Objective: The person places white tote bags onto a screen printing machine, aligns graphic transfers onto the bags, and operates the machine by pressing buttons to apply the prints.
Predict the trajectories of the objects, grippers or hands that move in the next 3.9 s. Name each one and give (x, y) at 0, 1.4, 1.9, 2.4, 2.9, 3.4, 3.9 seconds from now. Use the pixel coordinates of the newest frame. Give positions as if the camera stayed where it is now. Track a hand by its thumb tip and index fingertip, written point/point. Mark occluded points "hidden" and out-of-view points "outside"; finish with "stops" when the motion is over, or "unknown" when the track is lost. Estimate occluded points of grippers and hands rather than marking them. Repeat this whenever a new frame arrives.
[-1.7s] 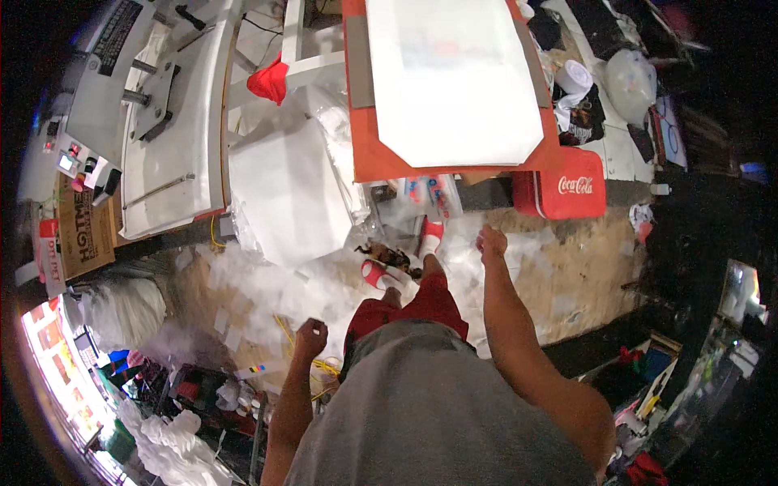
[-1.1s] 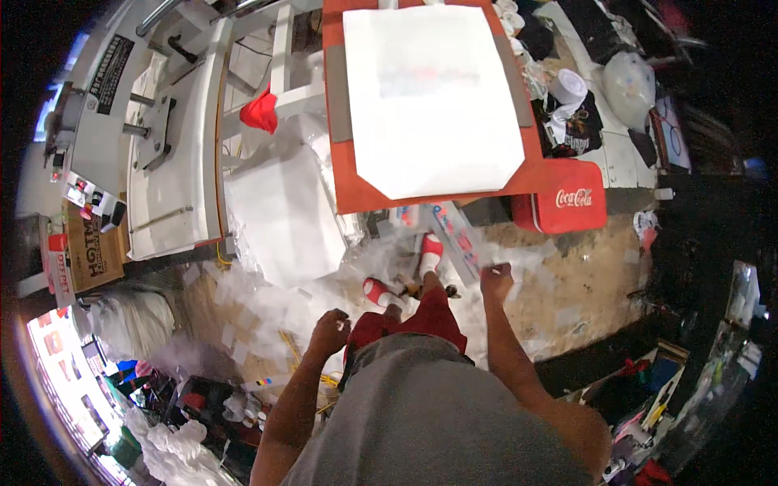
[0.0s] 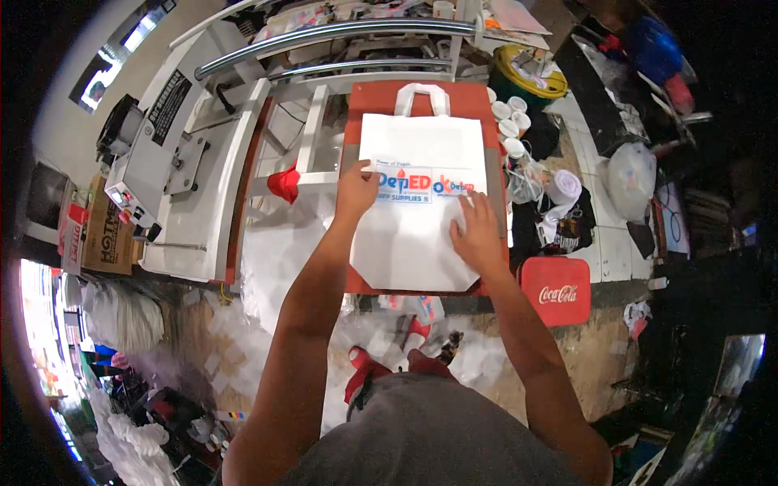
white sliding heat press head: (182, 168) (182, 168) (182, 168) (174, 166) (244, 163) (350, 149) (427, 158)
left hand: (379, 175)/(370, 163) (379, 214)/(375, 191) (247, 245)/(240, 231) (157, 224)/(159, 228) (226, 225)/(219, 226) (359, 246)/(342, 229) (317, 303)/(319, 293)
right hand: (459, 217)/(466, 195) (456, 225)/(461, 200) (492, 231)/(500, 206) (490, 238)/(503, 223) (484, 241)/(499, 225) (438, 254)/(438, 231) (389, 253)/(398, 227)

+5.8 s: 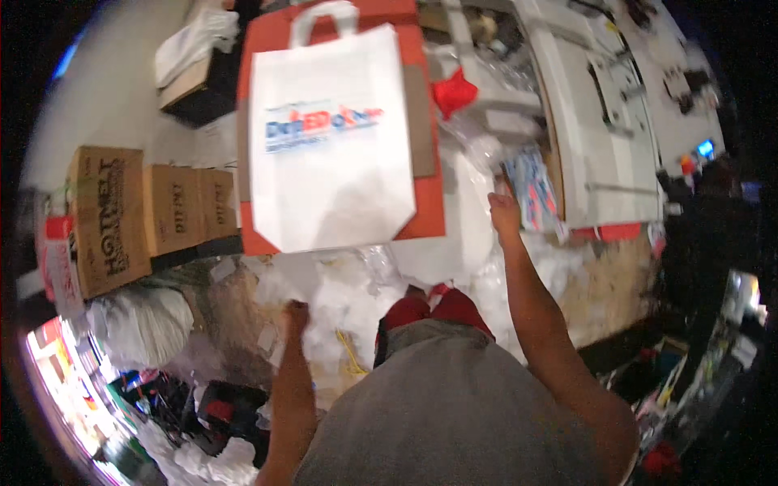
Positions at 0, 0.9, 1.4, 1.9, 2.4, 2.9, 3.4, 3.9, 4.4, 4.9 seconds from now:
white tote bag: (440, 243) (440, 243) (454, 231) (460, 261) (493, 357) outside (349, 136) stops
left hand: (304, 300)/(300, 300) (390, 279)/(381, 277) (409, 265)/(399, 264) (407, 276)/(403, 277) (423, 331)/(426, 308) unknown
right hand: (488, 192)/(490, 197) (477, 255)/(479, 251) (482, 260)/(494, 256) (497, 302)/(492, 289) (556, 302)/(556, 285) unknown

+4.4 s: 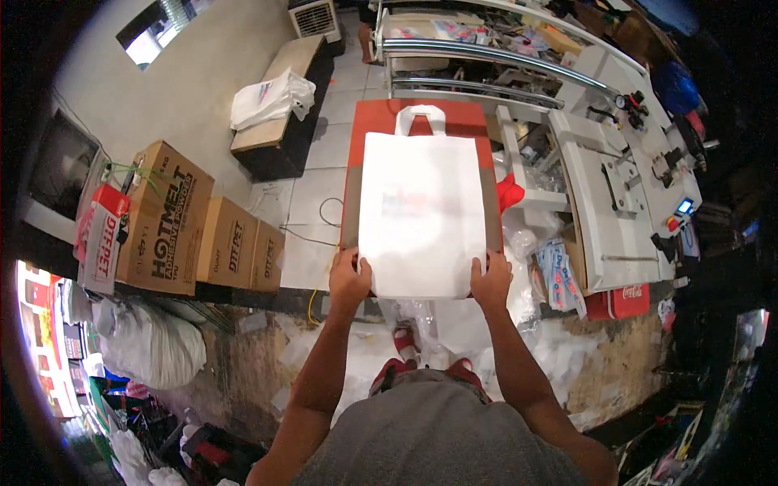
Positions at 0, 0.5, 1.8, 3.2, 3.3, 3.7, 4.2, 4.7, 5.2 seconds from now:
clear DepED logo transfer film: hidden hidden hidden hidden hidden hidden (558, 353) (472, 265) (417, 199)
left hand: (363, 257)/(358, 247) (363, 259)/(357, 248) (361, 361)/(355, 362) (357, 371)/(354, 374) (369, 370)/(365, 372) (365, 374)/(361, 374) (464, 355)/(460, 346) (413, 268)/(413, 257) (369, 195)/(367, 190)
right hand: (476, 260)/(488, 247) (474, 261)/(487, 245) (562, 313)/(560, 310) (587, 295)/(586, 292) (589, 307)/(589, 305) (575, 305)/(570, 308) (579, 349)/(578, 351) (534, 261)/(530, 258) (457, 224)/(464, 205)

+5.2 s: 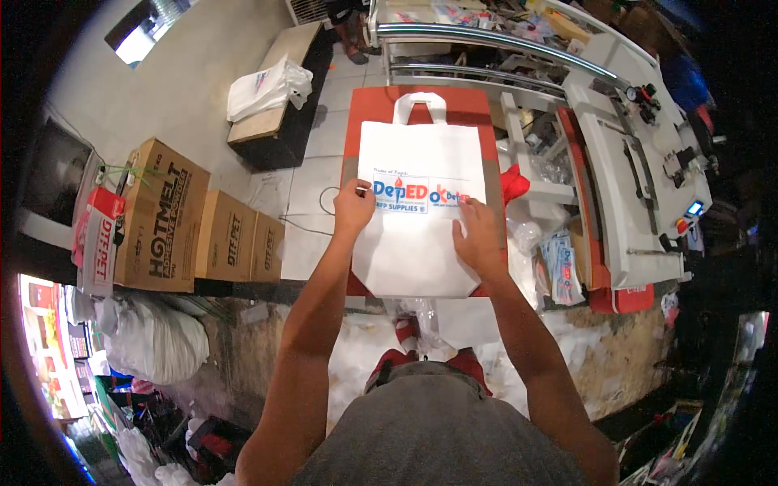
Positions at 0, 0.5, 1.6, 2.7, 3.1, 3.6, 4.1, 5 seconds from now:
white sliding heat press head: (642, 176) (642, 176) (642, 176) (620, 177) (556, 164) (433, 167) (403, 156) (403, 156)
left hand: (368, 188)/(366, 183) (383, 219)/(382, 199) (370, 216)/(370, 196) outside (390, 322)/(386, 331) (425, 410)/(419, 412) (421, 420)/(420, 421) (610, 262)/(611, 255)
right hand: (460, 220)/(467, 200) (456, 226)/(463, 203) (464, 224)/(472, 200) (628, 234)/(642, 233) (579, 239)/(585, 233) (465, 237)/(456, 223) (491, 277)/(485, 251) (642, 228)/(647, 220)

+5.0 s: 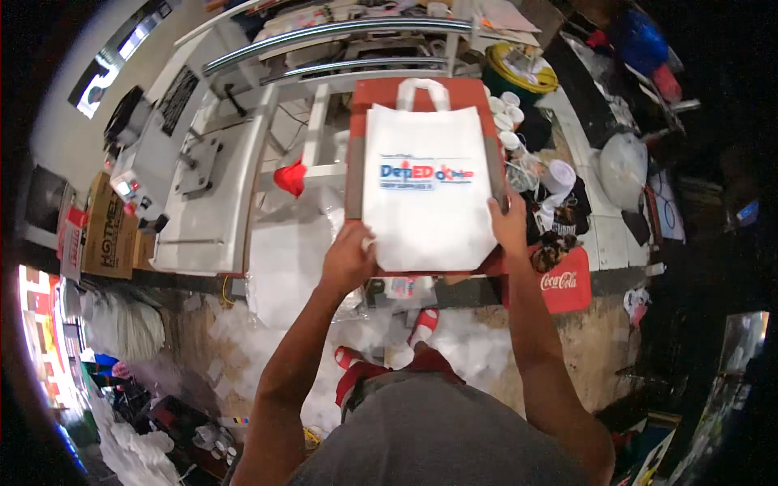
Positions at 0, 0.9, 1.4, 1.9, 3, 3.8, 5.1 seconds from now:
clear DepED logo transfer film: (425, 174) (315, 195) hidden hidden hidden hidden hidden
white tote bag: (289, 270) (289, 270) (289, 270) (291, 286) (300, 296) (303, 247) (425, 189)
left hand: (367, 246)/(365, 238) (284, 210)/(279, 212) (350, 368)/(349, 374) (297, 371)/(297, 374) (287, 350)/(286, 347) (236, 261)/(229, 243) (370, 212)/(365, 191)
right hand: (488, 199)/(502, 187) (490, 202)/(503, 194) (419, 319)/(425, 319) (327, 317)/(332, 323) (355, 312)/(364, 316) (368, 207)/(366, 191) (482, 226)/(485, 211)

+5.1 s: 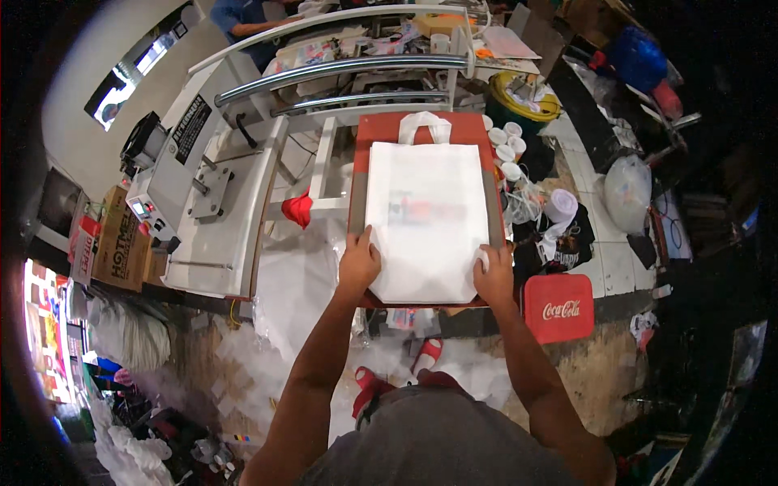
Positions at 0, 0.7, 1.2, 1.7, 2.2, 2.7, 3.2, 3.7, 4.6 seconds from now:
clear DepED logo transfer film: hidden hidden hidden (435, 299) (441, 313) (389, 390) (393, 406) (326, 390) (425, 219)
left hand: (373, 244)/(369, 224) (326, 308)/(325, 296) (309, 432)/(307, 431) (307, 436)/(305, 434) (336, 429)/(332, 427) (372, 394)/(378, 392) (373, 414)/(373, 413) (319, 395)/(322, 389) (378, 215)/(375, 209)
right hand: (481, 259)/(484, 244) (501, 319)/(505, 317) (401, 312)/(428, 307) (424, 312)/(448, 305) (445, 331)/(447, 316) (410, 392)/(413, 373) (446, 394)/(449, 384) (443, 386)/(449, 378) (534, 302)/(534, 296)

